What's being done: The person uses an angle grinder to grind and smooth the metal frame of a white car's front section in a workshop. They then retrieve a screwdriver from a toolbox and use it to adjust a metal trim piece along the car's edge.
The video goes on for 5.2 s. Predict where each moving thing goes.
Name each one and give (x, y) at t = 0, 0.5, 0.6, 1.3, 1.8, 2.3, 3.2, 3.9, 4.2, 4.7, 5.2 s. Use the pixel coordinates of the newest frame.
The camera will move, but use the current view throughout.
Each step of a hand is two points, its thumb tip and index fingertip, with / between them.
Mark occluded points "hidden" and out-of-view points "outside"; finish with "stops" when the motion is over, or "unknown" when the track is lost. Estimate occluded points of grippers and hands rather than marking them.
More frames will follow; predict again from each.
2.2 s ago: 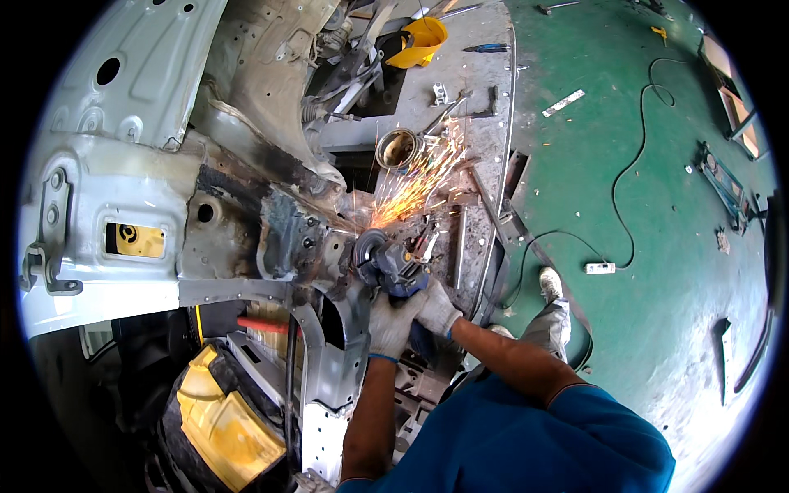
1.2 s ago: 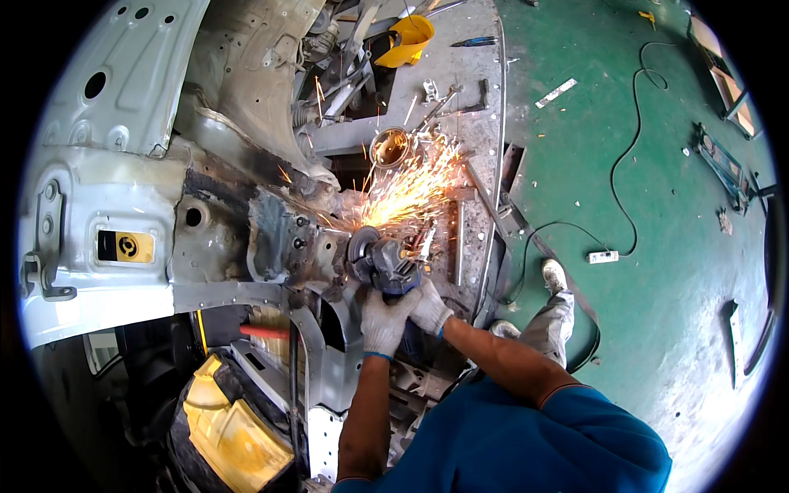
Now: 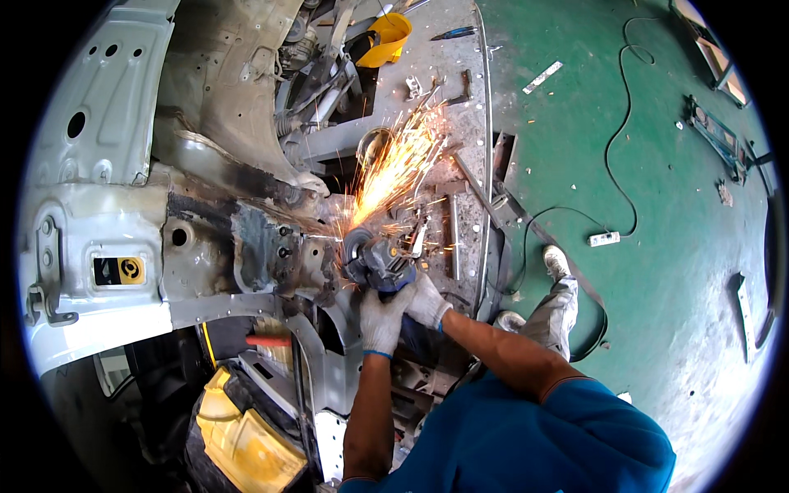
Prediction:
blue and gray angle grinder: (393, 281) (394, 280) (397, 280) (395, 286) (393, 287) (392, 283) (405, 273) (395, 275) (400, 272) (408, 260) (409, 249)
left hand: (410, 290)/(396, 281) (410, 287)/(399, 277) (410, 288)/(399, 278) (406, 294)/(396, 279) (402, 297)/(393, 278) (402, 295)/(395, 277) (415, 281)/(406, 268) (410, 278)/(394, 271) (411, 275)/(399, 268) (417, 260)/(416, 260) (420, 245)/(410, 253)
right hand: (387, 295)/(382, 275) (390, 293)/(385, 274) (391, 292)/(386, 274) (389, 296)/(389, 273) (392, 298)/(398, 268) (393, 294)/(401, 266) (400, 289)/(401, 273) (391, 289)/(381, 270) (397, 284)/(393, 272) (410, 279)/(410, 266) (410, 266)/(411, 259)

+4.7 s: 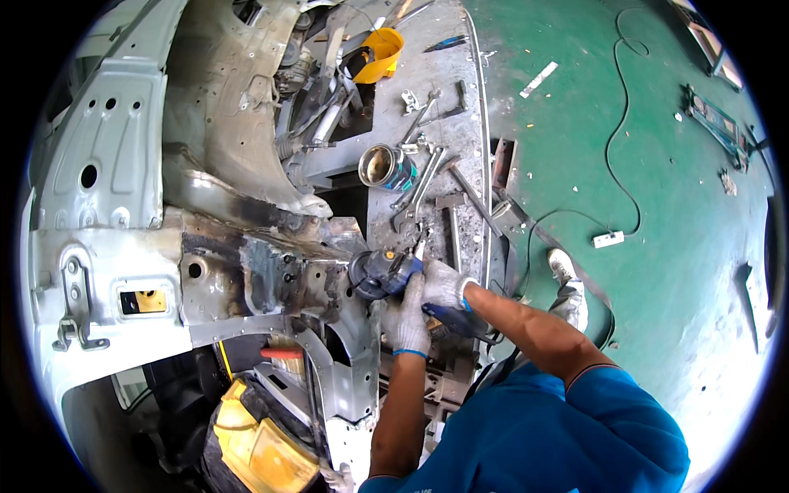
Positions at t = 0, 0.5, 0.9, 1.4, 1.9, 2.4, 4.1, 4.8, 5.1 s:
blue and gray angle grinder: (408, 275) (407, 265) (400, 256) (406, 254) (408, 281) (405, 273) (374, 254) (318, 221) (317, 219)
left hand: (414, 276)/(415, 275) (416, 263)/(409, 269) (407, 253)/(408, 254) (410, 256)/(415, 256) (418, 291)/(401, 280) (421, 284)/(406, 282) (388, 262)/(377, 256) (338, 215)/(319, 239) (336, 216)/(324, 236)
right hand: (410, 293)/(411, 279) (409, 281)/(411, 273) (409, 271)/(412, 262) (410, 273)/(417, 263) (405, 293)/(403, 276) (408, 287)/(403, 277) (378, 275)/(373, 260) (328, 238)/(321, 241) (326, 237)/(321, 238)

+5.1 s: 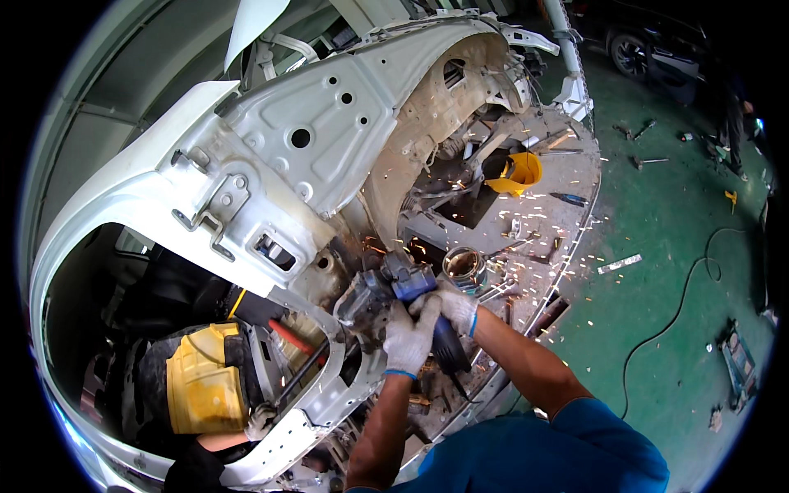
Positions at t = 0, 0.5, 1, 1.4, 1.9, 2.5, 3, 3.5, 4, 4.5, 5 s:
blue and gray angle grinder: (417, 288) (416, 269) (430, 297) (415, 302) (409, 287) (401, 272) (396, 273) (400, 280) (409, 285) (400, 288) (400, 286)
left hand: (432, 298)/(412, 300) (435, 283)/(409, 287) (438, 309)/(435, 294) (422, 315)/(418, 297) (414, 302)/(413, 282) (406, 289)/(403, 268) (400, 288)/(401, 268) (401, 294)/(400, 270) (413, 299)/(410, 277) (405, 301)/(403, 283) (406, 298)/(404, 280)
right hand: (414, 302)/(409, 300) (414, 282)/(413, 285) (426, 315)/(426, 291) (409, 324)/(416, 295) (404, 311)/(418, 282) (400, 295)/(417, 266) (400, 295)/(419, 269) (401, 295)/(421, 270) (406, 303)/(427, 278) (400, 306)/(407, 277) (399, 307)/(414, 278)

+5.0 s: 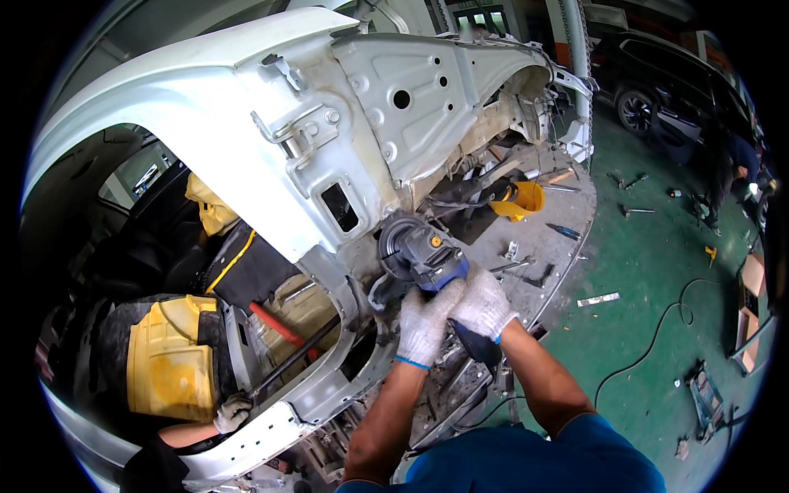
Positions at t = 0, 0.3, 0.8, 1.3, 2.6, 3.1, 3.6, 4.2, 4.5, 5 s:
blue and gray angle grinder: (444, 274) (455, 273) (446, 259) (448, 256) (447, 265) (446, 260) (442, 264) (432, 272) stops
left hand: (458, 284)/(448, 268) (468, 283)/(460, 267) (460, 270)/(449, 258) (463, 264)/(450, 263) (459, 276)/(452, 259) (456, 269)/(451, 256) (450, 272)/(444, 253) (448, 283)/(438, 271) (442, 287)/(431, 272) (441, 288)/(433, 271)
right hand: (439, 295)/(452, 270) (451, 294)/(466, 278) (440, 282)/(446, 267) (440, 279)/(445, 265) (443, 285)/(456, 271) (442, 282)/(457, 270) (439, 280)/(463, 262) (424, 293)/(431, 273) (420, 297)/(433, 273) (427, 296)/(440, 272)

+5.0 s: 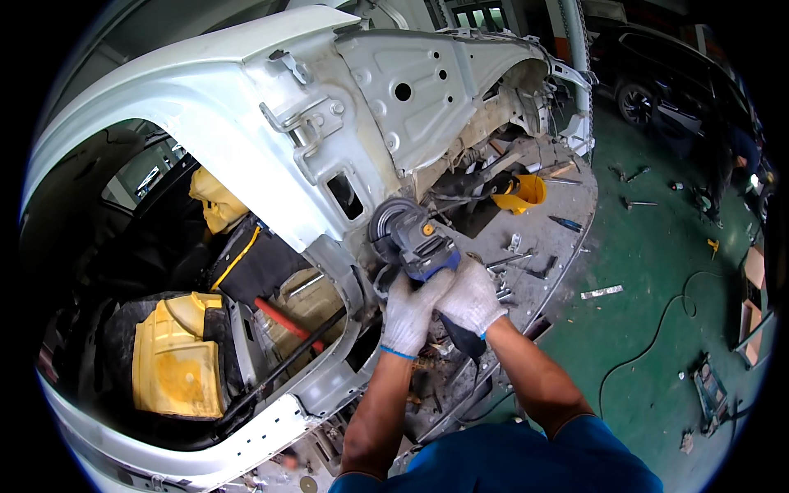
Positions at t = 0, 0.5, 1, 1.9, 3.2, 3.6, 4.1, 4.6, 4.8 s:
blue and gray angle grinder: (435, 261) (420, 285) (428, 273) (435, 263) (437, 261) (416, 291) (405, 293) (407, 290) (410, 287)
left hand: (444, 276)/(436, 260) (430, 295)/(422, 274) (439, 283)/(430, 265) (441, 272)/(436, 253) (448, 272)/(440, 258) (430, 304)/(415, 285) (420, 315)/(400, 302) (416, 306)/(409, 290) (419, 302)/(412, 283)
right hand: (430, 284)/(443, 260) (418, 303)/(434, 274) (422, 290)/(440, 265) (436, 285)/(454, 262) (429, 283)/(436, 256) (406, 314)/(412, 280) (396, 320)/(394, 286) (406, 316)/(401, 286) (408, 314)/(415, 280)

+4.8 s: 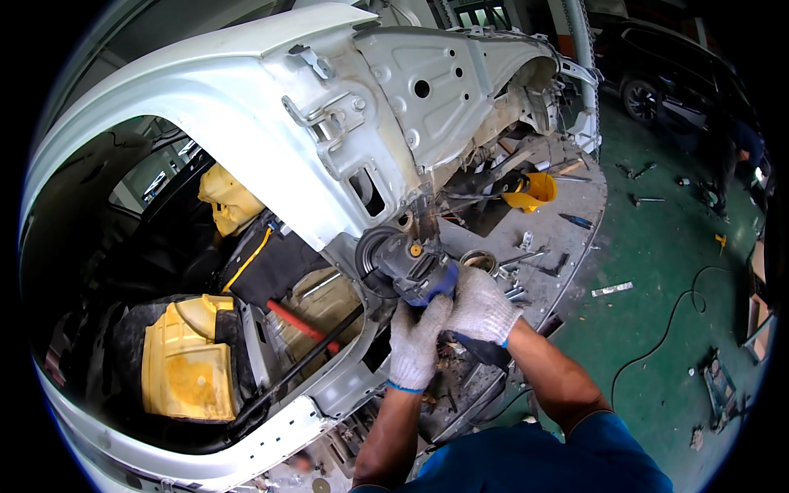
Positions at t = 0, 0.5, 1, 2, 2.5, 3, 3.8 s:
blue and gray angle grinder: (430, 285) (436, 280) (435, 290) (466, 314) (400, 342) (369, 301) (356, 305)
left hand: (441, 299)/(433, 281) (450, 295)/(437, 273) (448, 306)/(436, 288) (481, 331)/(468, 306) (416, 360)/(399, 336) (375, 314)/(366, 310) (362, 315)/(350, 310)
right hand: (429, 311)/(434, 278) (432, 306)/(433, 272) (433, 316)/(428, 287) (452, 338)/(451, 308) (393, 363)/(393, 336) (356, 319)/(357, 308) (342, 323)/(344, 311)

